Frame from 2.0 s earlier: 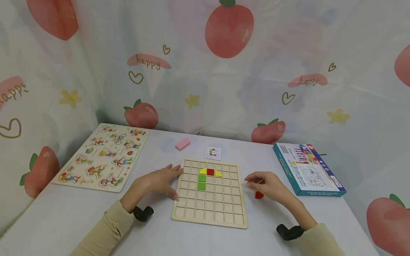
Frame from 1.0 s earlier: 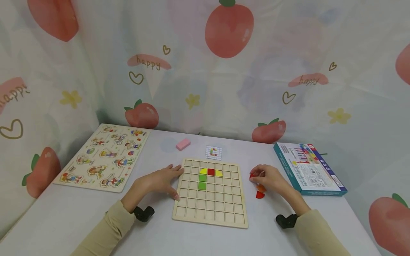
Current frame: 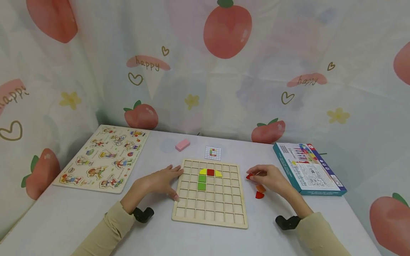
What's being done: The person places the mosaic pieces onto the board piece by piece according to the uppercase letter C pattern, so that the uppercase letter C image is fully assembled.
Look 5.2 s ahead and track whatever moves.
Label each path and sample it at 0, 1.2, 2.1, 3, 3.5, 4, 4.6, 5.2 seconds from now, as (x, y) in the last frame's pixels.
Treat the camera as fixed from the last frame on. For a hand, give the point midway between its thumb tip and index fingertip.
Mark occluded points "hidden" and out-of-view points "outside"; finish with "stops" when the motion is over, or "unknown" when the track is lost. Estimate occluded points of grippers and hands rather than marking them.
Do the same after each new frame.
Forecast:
red quarter-circle mosaic piece: (249, 176) (228, 182) (210, 191) (203, 194) stops
right hand: (256, 174) (234, 179) (216, 187) (208, 191) (207, 192) (207, 193) (216, 189) (236, 186)

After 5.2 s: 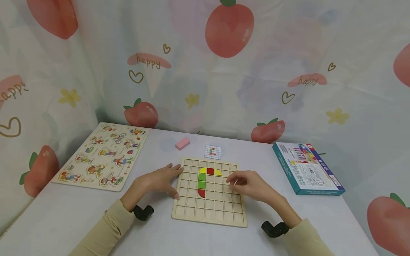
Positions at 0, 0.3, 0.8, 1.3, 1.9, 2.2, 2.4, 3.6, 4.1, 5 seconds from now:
orange square mosaic piece: (260, 188) (260, 188) (260, 188) (260, 188) (259, 188) (259, 187) (258, 187) (232, 188) (220, 190) (210, 193)
right hand: (236, 185) (246, 184) (261, 182) (267, 186) (266, 187) (265, 187) (262, 184) (240, 187) (228, 190) (217, 193)

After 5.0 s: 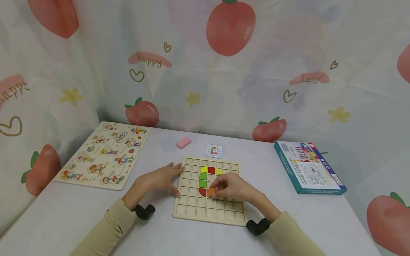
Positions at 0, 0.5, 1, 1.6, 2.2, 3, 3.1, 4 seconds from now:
red quarter-circle mosaic piece: (259, 195) (259, 195) (259, 195) (259, 195) (259, 195) (259, 194) (259, 194) (252, 190)
right hand: (218, 193) (218, 194) (225, 190) (243, 188) (263, 191) (264, 193) (265, 193) (256, 189)

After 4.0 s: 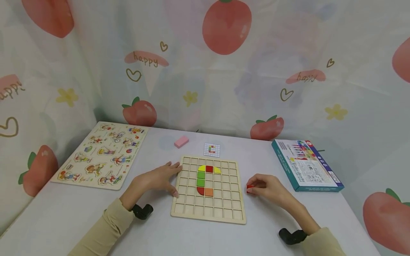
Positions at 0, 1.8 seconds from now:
red quarter-circle mosaic piece: (249, 188) (217, 193)
right hand: (254, 187) (225, 191)

